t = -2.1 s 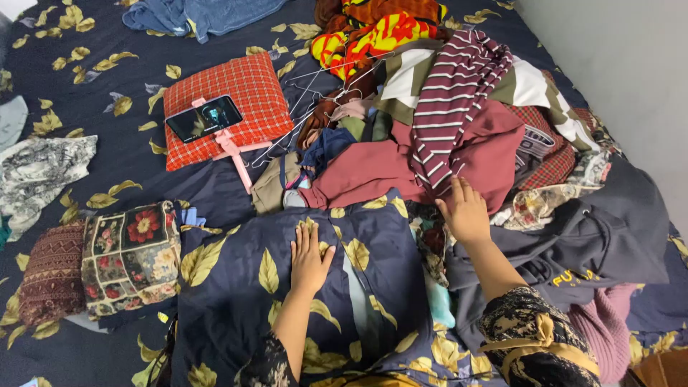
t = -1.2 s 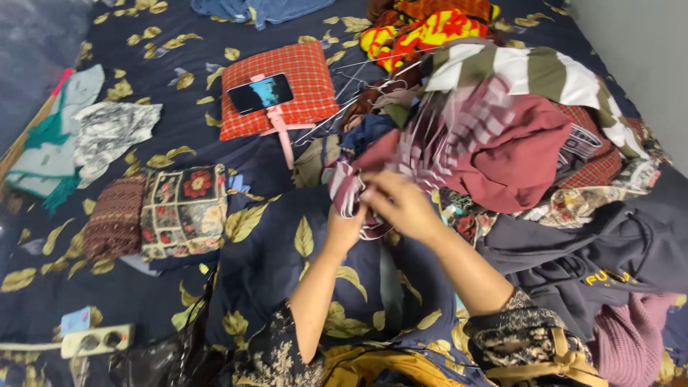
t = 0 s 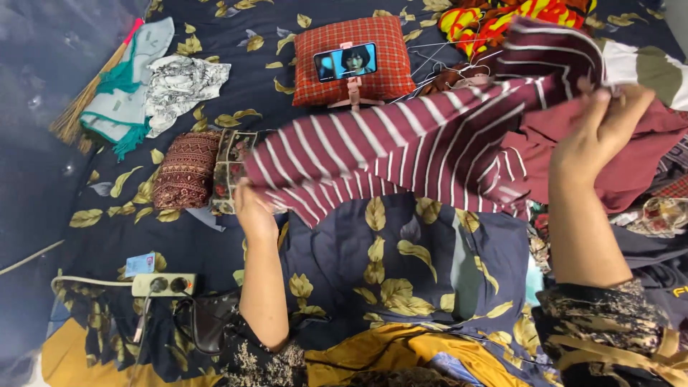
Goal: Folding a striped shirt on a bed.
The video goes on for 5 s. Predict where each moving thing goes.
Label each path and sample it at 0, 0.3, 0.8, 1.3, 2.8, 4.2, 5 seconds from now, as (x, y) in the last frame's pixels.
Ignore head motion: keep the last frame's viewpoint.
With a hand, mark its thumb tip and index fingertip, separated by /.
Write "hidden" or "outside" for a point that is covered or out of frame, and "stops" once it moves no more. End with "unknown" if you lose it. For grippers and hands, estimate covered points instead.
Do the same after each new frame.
maroon shirt with white stripes: (430, 140) (415, 172) (408, 169) (410, 170) (447, 168) (391, 188) (400, 194)
left hand: (246, 183)/(251, 178) (314, 212)/(313, 207) (341, 243)/(334, 210) (333, 221)/(336, 210) (332, 213)/(334, 211) (444, 228)/(439, 218) (326, 207)/(325, 196)
right hand: (596, 91)/(611, 84) (479, 182)/(487, 160) (427, 224)/(427, 196) (429, 223)/(429, 197) (514, 176)/(509, 169) (455, 224)/(454, 217) (494, 256)/(489, 253)

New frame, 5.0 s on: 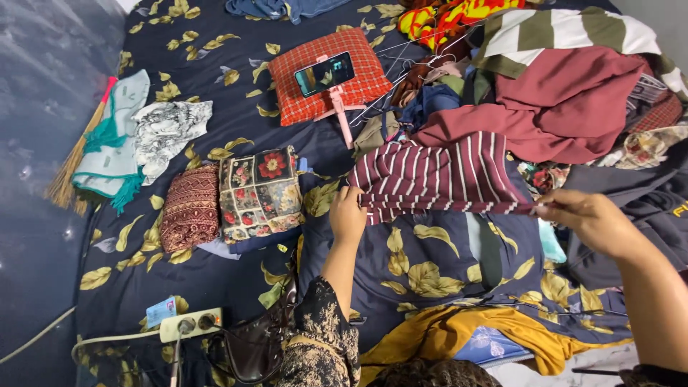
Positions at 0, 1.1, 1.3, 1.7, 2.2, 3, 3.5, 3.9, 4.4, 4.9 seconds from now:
maroon shirt with white stripes: (432, 177) (445, 160) (445, 158) (442, 163) (428, 162) (441, 163) (446, 154) (444, 193) (440, 175) (439, 177)
left hand: (362, 204)/(361, 193) (370, 204)/(365, 187) (367, 201)/(363, 184) (360, 212)/(353, 198) (357, 202)/(346, 188) (353, 235)/(351, 220) (316, 199)/(313, 187) (360, 257)/(349, 249) (334, 198)/(322, 195) (354, 239)/(344, 229)
right hand: (545, 211)/(538, 211) (560, 140)/(554, 142) (555, 141)/(550, 143) (556, 146)/(551, 147) (516, 159)/(513, 160) (553, 200)/(551, 192) (596, 163)/(593, 162) (604, 205)/(607, 209) (562, 158)/(564, 149) (498, 213)/(505, 184)

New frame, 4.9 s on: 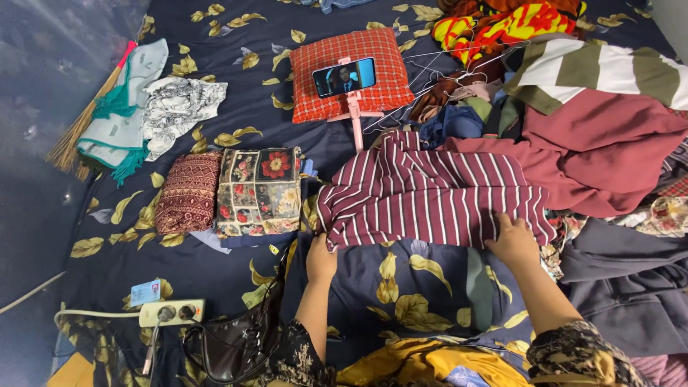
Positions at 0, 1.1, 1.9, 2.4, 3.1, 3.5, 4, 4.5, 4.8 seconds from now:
maroon shirt with white stripes: (432, 196) (447, 185) (435, 191) (443, 193) (443, 193) (443, 193) (449, 193) (449, 191) (443, 190)
left hand: (336, 244)/(328, 232) (238, 202)/(206, 187) (360, 227)/(349, 205) (357, 247)/(350, 226) (392, 263)/(395, 243) (392, 265)/(396, 250) (375, 252)/(382, 245) (352, 250)/(352, 246) (314, 255)/(312, 240)
right hand: (486, 242)/(499, 213) (599, 187)/(650, 173) (469, 219)/(478, 199) (474, 254)/(479, 231) (475, 291)/(478, 255) (475, 284)/(481, 258) (498, 265)/(494, 256) (525, 253)/(530, 248) (529, 239)/(537, 234)

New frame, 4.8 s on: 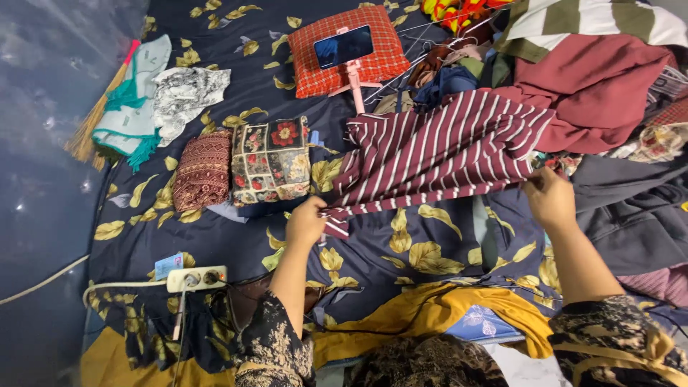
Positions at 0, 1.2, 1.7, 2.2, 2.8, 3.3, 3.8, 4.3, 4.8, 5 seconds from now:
maroon shirt with white stripes: (441, 151) (456, 86) (428, 156) (425, 157) (430, 146) (435, 134) (447, 132) (458, 109) (424, 133) (425, 150)
left hand: (327, 216)/(324, 204) (326, 94)/(313, 75) (341, 223)/(333, 204) (352, 219)/(355, 203) (359, 199)/(356, 195) (330, 161)/(333, 155) (342, 163)/(329, 151) (325, 90)/(331, 79) (344, 205)/(342, 199) (344, 222)/(345, 211)
right hand: (522, 184)/(529, 179) (671, 82)/(658, 77) (525, 211)/(526, 204) (530, 223)/(539, 217) (561, 182)/(564, 179) (557, 169)/(549, 157) (620, 128)/(623, 119) (655, 66)/(648, 67) (554, 200)/(550, 197) (528, 219)/(531, 209)

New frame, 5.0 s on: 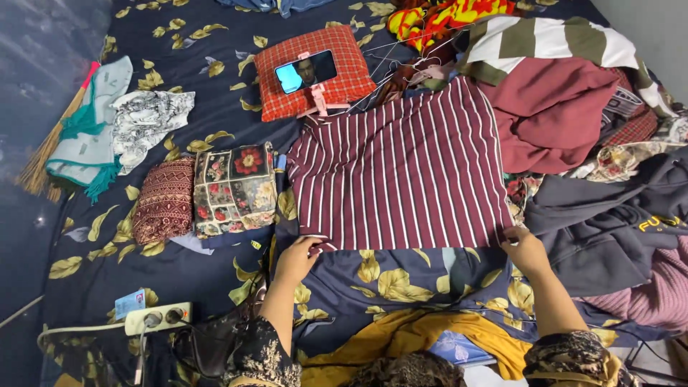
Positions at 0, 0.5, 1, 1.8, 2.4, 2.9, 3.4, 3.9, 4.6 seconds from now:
left hand: (319, 251)/(319, 240) (307, 256)/(306, 244) (294, 242)/(288, 224) (347, 206)/(344, 191) (328, 208)/(329, 202) (349, 209)/(355, 199) (281, 189)/(268, 179) (266, 235)/(273, 227) (292, 224)/(289, 213)
right hand: (503, 241)/(506, 230) (481, 236)/(491, 224) (421, 245)/(420, 216) (353, 217)/(349, 196) (369, 202)/(359, 204) (368, 197)/(359, 204) (339, 218)/(336, 216) (302, 247)/(295, 240) (357, 206)/(369, 186)

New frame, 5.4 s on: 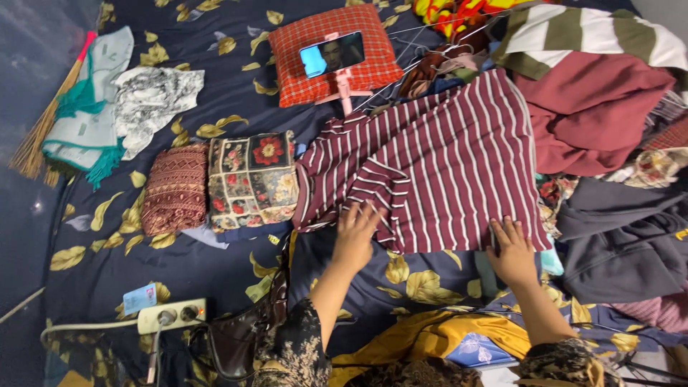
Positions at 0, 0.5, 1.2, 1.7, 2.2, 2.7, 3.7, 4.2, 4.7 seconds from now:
maroon shirt with white stripes: (428, 172) (434, 168) (434, 168) (445, 164) (435, 167) (532, 153) (482, 139) (461, 171) (475, 171)
left hand: (366, 241)/(376, 208) (396, 249)/(395, 236) (393, 255)/(386, 246) (432, 253)/(426, 244) (366, 248)/(366, 234) (377, 190)/(372, 183) (370, 204)/(376, 183) (384, 266)/(373, 243) (376, 272)/(370, 252)
right hand: (487, 246)/(493, 216) (487, 257)/(498, 218) (497, 249)/(505, 219) (518, 231)/(517, 217) (533, 220)/(525, 212) outside outside/(681, 201) (523, 233)/(535, 212) (413, 245)/(404, 212)

